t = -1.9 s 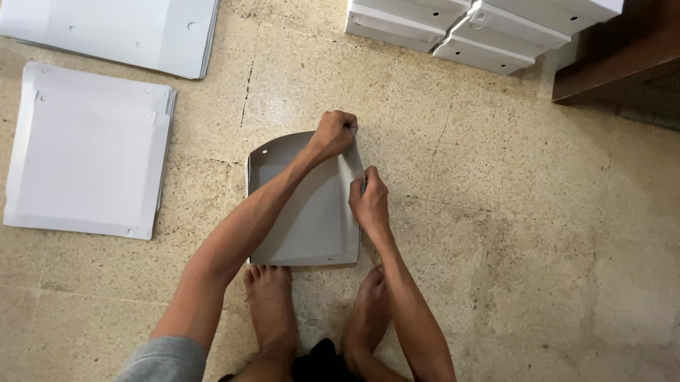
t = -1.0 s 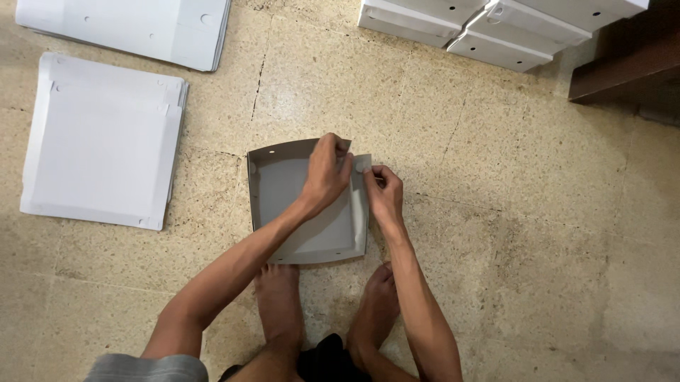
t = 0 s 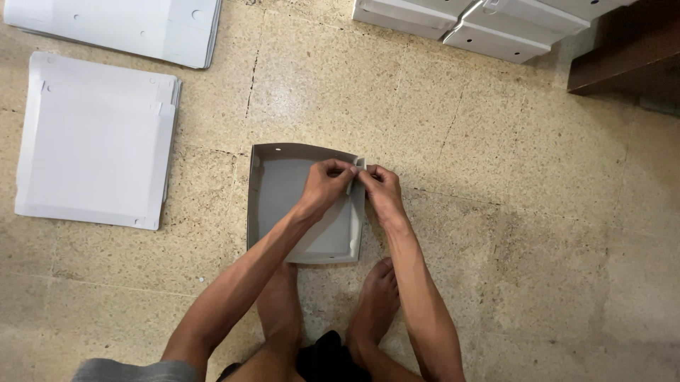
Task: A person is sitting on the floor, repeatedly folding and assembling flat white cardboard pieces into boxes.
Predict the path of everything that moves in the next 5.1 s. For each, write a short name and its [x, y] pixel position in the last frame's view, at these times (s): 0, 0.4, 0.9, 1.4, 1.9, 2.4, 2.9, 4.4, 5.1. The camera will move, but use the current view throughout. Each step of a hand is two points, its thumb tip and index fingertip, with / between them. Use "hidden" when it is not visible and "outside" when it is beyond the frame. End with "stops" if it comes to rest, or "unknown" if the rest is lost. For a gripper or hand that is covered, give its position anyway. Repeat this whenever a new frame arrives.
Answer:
deep cardboard box with grey interior: [305, 205] [305, 200] [308, 201] [324, 194] [335, 194] [326, 199] [322, 203] [332, 192] [330, 192]
left hand: [357, 169]/[356, 168] [355, 165]/[354, 157] [334, 168]/[336, 158] [282, 146]/[288, 124] [292, 148]/[304, 130] [292, 149]/[301, 141] [288, 155]/[297, 147] [280, 235]/[273, 245] [274, 228]/[270, 239]
right hand: [351, 169]/[354, 174] [360, 167]/[358, 169] [358, 167]/[359, 159] [377, 165]/[377, 143] [388, 163]/[387, 154] [369, 166]/[375, 155] [364, 167]/[374, 161] [363, 231]/[375, 246] [370, 229]/[379, 245]

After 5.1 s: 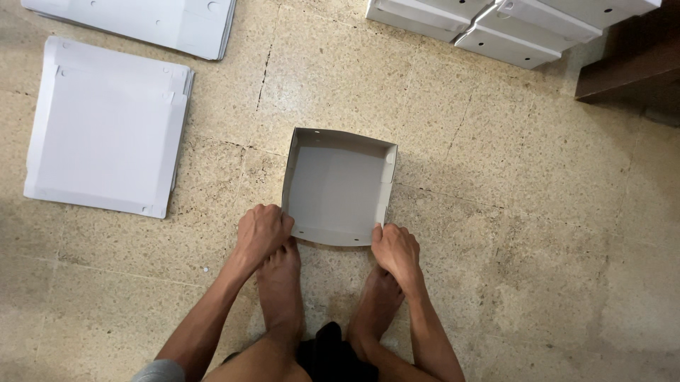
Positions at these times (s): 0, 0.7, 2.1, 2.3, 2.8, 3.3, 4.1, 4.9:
deep cardboard box with grey interior: [339, 188] [336, 182] [342, 179] [339, 180] [339, 180] [338, 172] [318, 91] [318, 91]
white and grey cardboard lid sheet: [107, 126] [107, 126] [107, 126] [107, 126] [107, 126] [107, 126] [101, 131] outside
left hand: [282, 220]/[277, 232] [294, 230]/[287, 199] [295, 229]/[280, 200] [279, 224]/[277, 199] [311, 154]/[295, 113] [308, 145]/[303, 106] [181, 116]/[153, 90] outside
right hand: [376, 226]/[384, 242] [358, 234]/[379, 208] [359, 237]/[387, 212] [358, 245]/[390, 214] [399, 164]/[415, 140] [401, 147]/[407, 135] [427, 187]/[442, 174] [422, 193]/[437, 175]

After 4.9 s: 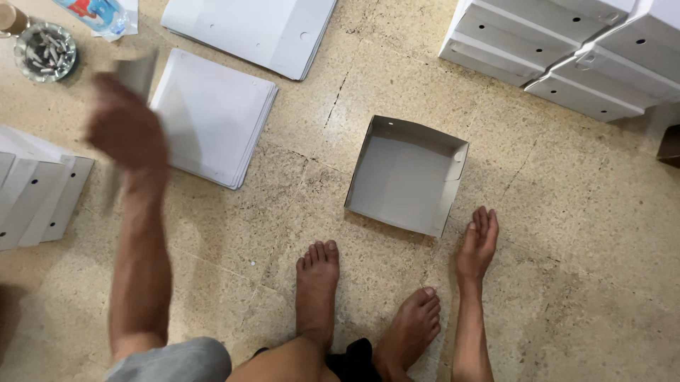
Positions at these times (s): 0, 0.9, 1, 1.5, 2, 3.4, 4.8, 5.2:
white and grey cardboard lid sheet: [127, 106] [370, 204] [391, 221] [401, 246] [405, 247] [424, 215] [420, 179] [420, 176]
left hand: [114, 71]/[110, 88] [276, 132]/[282, 123] [315, 151]/[320, 138] [363, 187]/[371, 186] [369, 192]/[379, 190] [337, 139]/[322, 117] [426, 250]/[424, 253] [425, 246]/[424, 246]
right hand: [474, 225]/[493, 211] [474, 195]/[454, 177] [483, 213]/[466, 189] [474, 230]/[474, 226] [471, 230]/[471, 230] [468, 253]/[471, 252] [434, 249]/[430, 247] [431, 244]/[428, 246]

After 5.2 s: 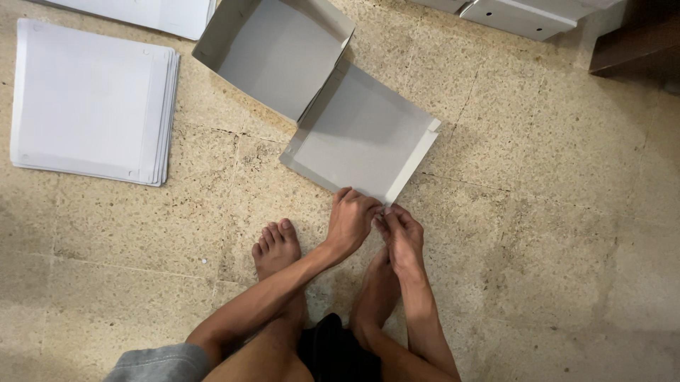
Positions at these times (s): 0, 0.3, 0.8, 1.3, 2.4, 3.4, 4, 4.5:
white and grey cardboard lid sheet: [360, 137] [359, 135] [360, 135] [357, 132] [354, 127] [351, 125] [351, 137] [372, 152]
left hand: [381, 208]/[379, 208] [380, 208]/[378, 208] [378, 207]/[376, 208] [377, 210]/[377, 207] [373, 205]/[373, 202] [362, 204]/[361, 202] [353, 210]/[357, 211] [348, 223]/[349, 222]
right hand: [386, 206]/[383, 208] [381, 206]/[380, 212] [381, 202]/[380, 207] [377, 202]/[375, 206] [373, 199]/[371, 198] [368, 209]/[367, 200] [366, 214]/[367, 212] [357, 221]/[358, 221]

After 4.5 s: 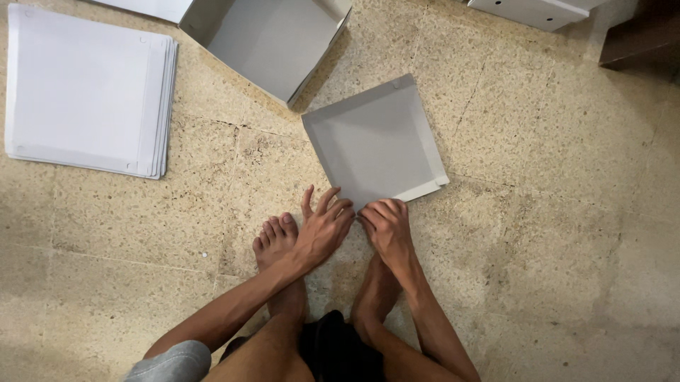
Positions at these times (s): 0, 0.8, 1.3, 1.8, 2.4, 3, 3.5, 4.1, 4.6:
white and grey cardboard lid sheet: [374, 145] [407, 169] [412, 174] [412, 174] [412, 176] [410, 178] [358, 179] [348, 175] [337, 175]
left hand: [349, 218]/[350, 217] [345, 213]/[349, 202] [341, 212]/[351, 191] [338, 212]/[355, 189] [336, 213]/[352, 188] [351, 226]/[357, 222] [396, 214]/[400, 210] [419, 154]/[421, 158] [409, 168]/[406, 154]
right hand: [358, 216]/[359, 216] [350, 211]/[350, 215] [351, 212]/[352, 212] [348, 212]/[354, 215] [346, 211]/[352, 215] [412, 238]/[412, 255] [417, 189]/[418, 191] [415, 175]/[411, 179] [407, 170]/[403, 172]

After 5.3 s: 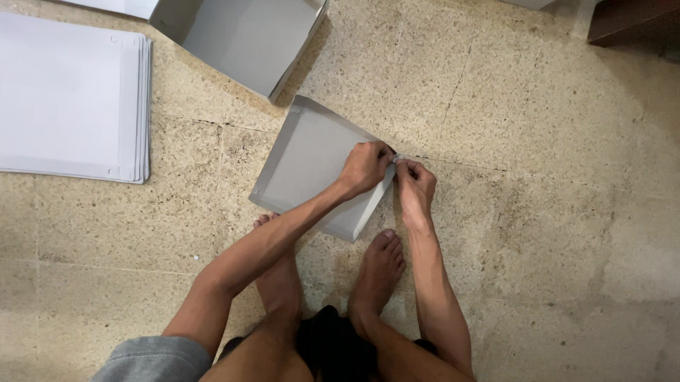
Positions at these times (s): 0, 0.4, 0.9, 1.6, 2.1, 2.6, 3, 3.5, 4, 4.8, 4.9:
white and grey cardboard lid sheet: [323, 168] [323, 167] [321, 167] [320, 166] [321, 166] [337, 167] [354, 140] [367, 120] [360, 125] stops
left hand: [389, 156]/[391, 159] [392, 156]/[391, 159] [391, 157]/[391, 160] [390, 158]/[393, 159] [393, 167]/[394, 160] [405, 181]/[409, 176] [392, 199]/[394, 197] [376, 194]/[380, 194] [376, 195]/[381, 194] [300, 177]/[305, 178] [301, 179]/[305, 178]
right hand: [395, 161]/[392, 161] [394, 160]/[389, 159] [393, 159]/[389, 160] [390, 159]/[388, 157] [401, 162]/[386, 164] [418, 175]/[409, 172] [409, 208]/[408, 189] [391, 196]/[392, 188] [388, 198]/[389, 188] [384, 195]/[385, 193] [387, 195]/[387, 194]

